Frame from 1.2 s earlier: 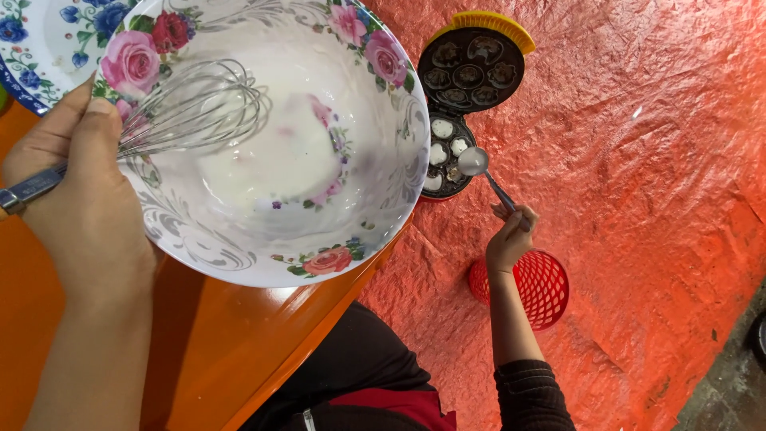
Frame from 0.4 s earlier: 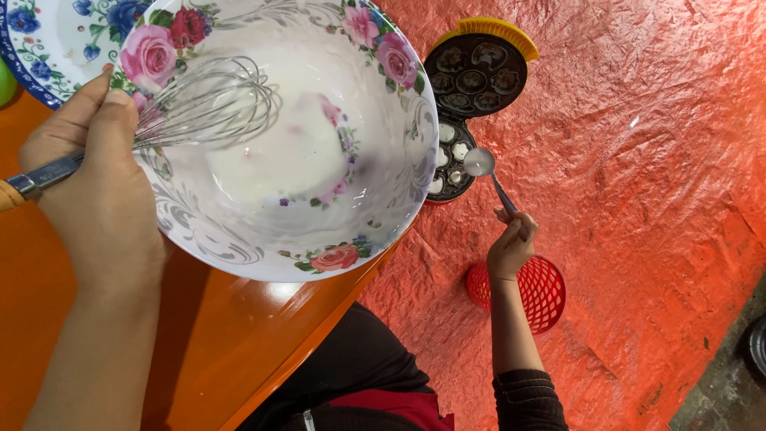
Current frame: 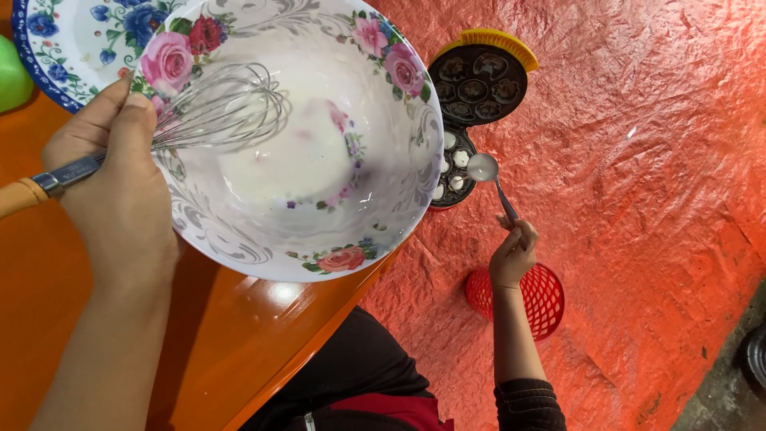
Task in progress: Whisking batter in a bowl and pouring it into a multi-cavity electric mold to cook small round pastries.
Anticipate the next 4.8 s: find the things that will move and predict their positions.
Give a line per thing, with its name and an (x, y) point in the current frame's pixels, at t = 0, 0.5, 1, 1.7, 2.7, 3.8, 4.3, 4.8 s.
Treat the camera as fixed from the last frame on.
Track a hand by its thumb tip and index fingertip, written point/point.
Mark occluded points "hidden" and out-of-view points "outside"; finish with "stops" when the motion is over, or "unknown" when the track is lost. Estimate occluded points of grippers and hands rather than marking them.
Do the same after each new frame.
white bowl with pink roses: (287, 134) (287, 134) (287, 134) (288, 134) (288, 132) (291, 135) (289, 132) (280, 153)
wire whisk with wooden handle: (156, 141) (157, 140) (157, 141) (156, 140) (157, 138) (155, 137) (109, 154) (88, 196)
small metal ladle: (500, 192) (503, 192) (495, 192) (496, 189) (503, 201) (499, 199) (586, 157) (408, 179)
left hand: (136, 100)/(136, 79) (137, 100)/(137, 76) (139, 98)/(137, 75) (136, 100)/(131, 73) (136, 97)/(133, 74) (134, 97)/(133, 73) (128, 90)/(131, 61) (113, 102)/(138, 66)
right hand: (520, 229)/(517, 223) (523, 230)/(519, 223) (515, 231)/(511, 226) (511, 224)/(508, 216) (538, 227)/(532, 221) (535, 224)/(530, 219) (643, 191)/(639, 183) (516, 229)/(479, 233)

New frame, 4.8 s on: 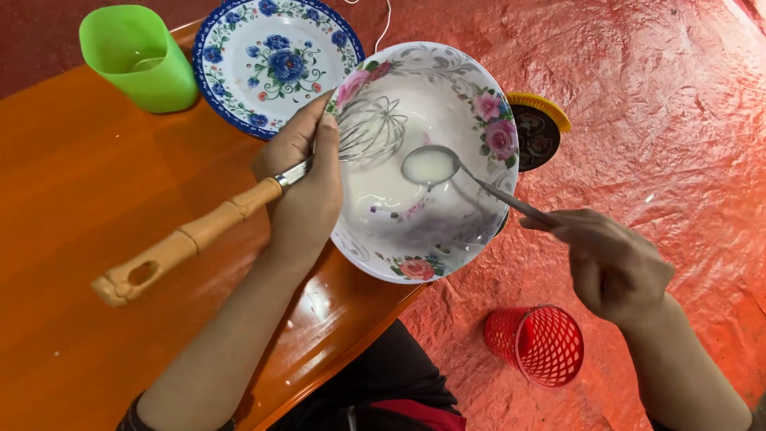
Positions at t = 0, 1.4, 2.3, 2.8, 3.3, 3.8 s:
white bowl with pink roses: (419, 164) (415, 104) (354, 158) (356, 168) (353, 191) (352, 194)
wire whisk with wooden handle: (287, 177) (291, 103) (266, 152) (268, 161) (265, 179) (261, 182)
small metal ladle: (500, 195) (680, 175) (538, 200) (530, 194) (518, 194) (504, 191)
left hand: (329, 118)/(338, 97) (324, 63)/(338, 59) (269, 125)/(261, 110) (272, 133)/(263, 119) (268, 150)/(261, 137) (267, 152)/(261, 140)
right hand: (584, 239)/(556, 239) outside (569, 221)/(565, 216) (561, 214)/(556, 209) (545, 208)/(540, 206) (525, 209)/(520, 207)

